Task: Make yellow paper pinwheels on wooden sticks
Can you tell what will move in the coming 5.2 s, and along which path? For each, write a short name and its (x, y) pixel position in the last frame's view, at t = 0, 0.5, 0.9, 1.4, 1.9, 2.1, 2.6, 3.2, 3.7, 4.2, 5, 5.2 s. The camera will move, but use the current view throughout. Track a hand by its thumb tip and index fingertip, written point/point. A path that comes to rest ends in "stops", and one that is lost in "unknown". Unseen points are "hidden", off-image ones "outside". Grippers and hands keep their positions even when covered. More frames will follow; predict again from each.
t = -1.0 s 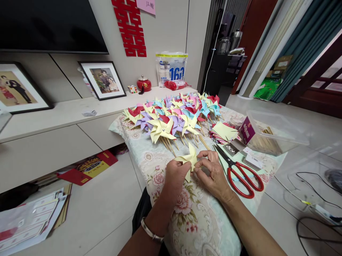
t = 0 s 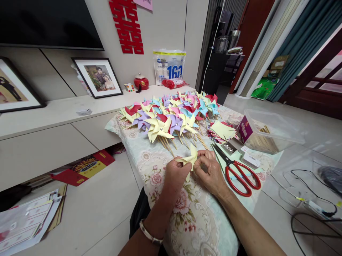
yellow paper pinwheel: (190, 159) (190, 159) (190, 160) (190, 162) (192, 162) (191, 162) (192, 163) (185, 158) (194, 139) (199, 141) (196, 143) (196, 142)
left hand: (193, 164)/(191, 164) (192, 165)/(190, 166) (190, 163)/(189, 161) (190, 164)/(189, 161) (190, 164)/(189, 164) (191, 165)/(190, 164) (191, 165)/(189, 164) (186, 157)/(185, 159) (200, 138)/(197, 139) (200, 141)/(199, 142) stops
right hand: (196, 165)/(196, 170) (196, 165)/(196, 170) (203, 161)/(201, 157) (238, 143)/(235, 149) (232, 148)/(228, 150) (232, 147)/(227, 149) (236, 139)/(233, 141) (200, 148)/(200, 150) (209, 138)/(207, 140) (202, 141)/(203, 145) stops

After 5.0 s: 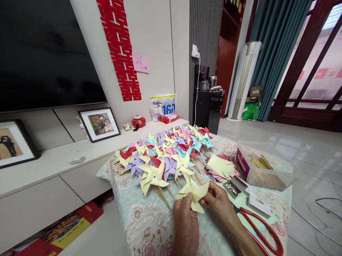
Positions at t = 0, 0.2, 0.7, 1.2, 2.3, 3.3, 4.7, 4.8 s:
small metal thumbtack: hidden hidden (207, 191) (197, 197) (199, 194) hidden hidden hidden
left hand: (193, 192)/(192, 192) (193, 191)/(192, 190) (189, 189)/(192, 187) (195, 191)/(194, 187) (197, 192)/(195, 189) (199, 193)/(199, 190) stops
right hand: (197, 191)/(200, 193) (199, 190)/(201, 194) (209, 185)/(209, 189) (198, 196)/(198, 202) (200, 192)/(200, 198) (200, 191)/(202, 171) (198, 193)/(197, 182) (198, 193)/(197, 182)

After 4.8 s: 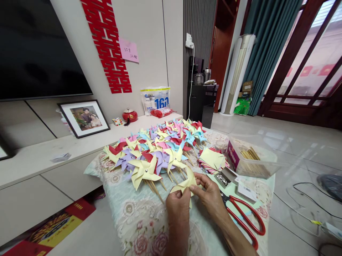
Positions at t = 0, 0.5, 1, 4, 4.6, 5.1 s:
yellow paper pinwheel: (188, 183) (188, 183) (190, 180) (198, 188) (193, 187) (188, 182)
wooden stick: hidden hidden hidden (239, 144) (200, 211) (194, 208)
left hand: (190, 186)/(193, 185) (191, 187)/(193, 187) (192, 184)/(190, 181) (199, 188)/(198, 184) (191, 188)/(189, 182) (189, 182)/(186, 177)
right hand: (190, 186)/(189, 175) (188, 185)/(189, 177) (190, 182)/(191, 174) (232, 138)/(235, 138) (204, 217)/(203, 214) (203, 178)/(199, 174)

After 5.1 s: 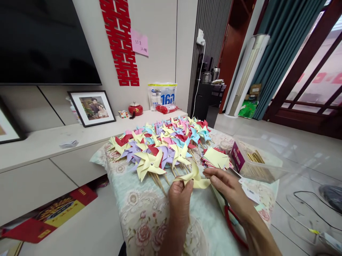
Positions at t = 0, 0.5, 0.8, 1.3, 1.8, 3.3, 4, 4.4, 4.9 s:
yellow paper pinwheel: (193, 178) (200, 180) (211, 184) (196, 209) (194, 206) (207, 196) stops
wooden stick: (199, 203) (194, 199) (190, 196) (192, 193) (192, 189) (203, 188) stops
left hand: (195, 179)/(191, 174) (200, 183)/(197, 183) (176, 176)/(187, 177) (176, 178)/(190, 190) (193, 178)/(189, 179) (203, 185)/(203, 187) stops
right hand: (210, 175)/(205, 172) (200, 182)/(200, 185) (210, 187)/(203, 178) (200, 210)/(197, 208) (197, 210)/(192, 208) (208, 188)/(206, 190) stops

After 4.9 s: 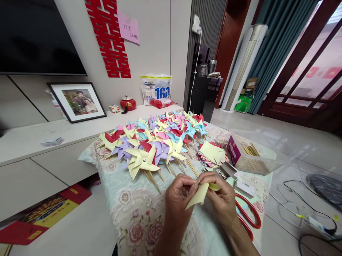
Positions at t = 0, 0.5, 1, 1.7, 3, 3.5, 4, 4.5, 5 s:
yellow paper pinwheel: (201, 193) (201, 192) (203, 193) (203, 184) (186, 176) (190, 177) (186, 176) (186, 178) (187, 179)
left hand: (196, 183)/(197, 186) (199, 186)/(198, 188) (196, 184)/(199, 186) (200, 191)/(203, 185) (188, 176)/(187, 177) (190, 180)/(188, 187) (187, 177)/(187, 177) (186, 177)/(185, 183) (186, 178)/(185, 183)
right hand: (202, 185)/(201, 187) (203, 185)/(201, 186) (204, 183)/(201, 181) (205, 179)/(204, 180) (197, 183)/(192, 171) (199, 192)/(193, 176) (202, 187)/(200, 168) (193, 183)/(200, 160) (192, 183)/(201, 161)

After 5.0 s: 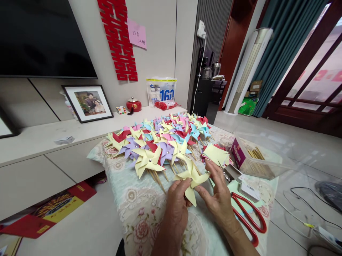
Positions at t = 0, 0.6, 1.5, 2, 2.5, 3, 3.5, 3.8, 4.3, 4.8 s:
yellow paper pinwheel: (192, 179) (177, 170) (183, 163) (182, 166) (195, 157) (207, 135) (196, 139) (194, 139) stops
wooden stick: hidden (183, 193) (189, 190) (188, 190) (199, 176) (209, 153) (201, 150) (200, 149) (198, 150) (199, 153)
small metal thumbtack: (193, 180) (177, 170) (184, 163) (183, 166) (195, 157) (206, 136) hidden hidden hidden hidden
left hand: (191, 178)/(189, 184) (178, 172)/(178, 171) (187, 173)/(185, 170) (185, 173)/(184, 171) (186, 174)/(185, 171) (195, 179)/(192, 177) (196, 179)/(192, 178) stops
right hand: (197, 184)/(206, 162) (183, 197)/(188, 204) (189, 196)/(192, 203) (187, 196)/(191, 202) (195, 181)/(198, 187) (208, 155)/(210, 157) (203, 155)/(200, 157) (202, 156)/(200, 157) (200, 156)/(199, 157) (220, 145)/(217, 145)

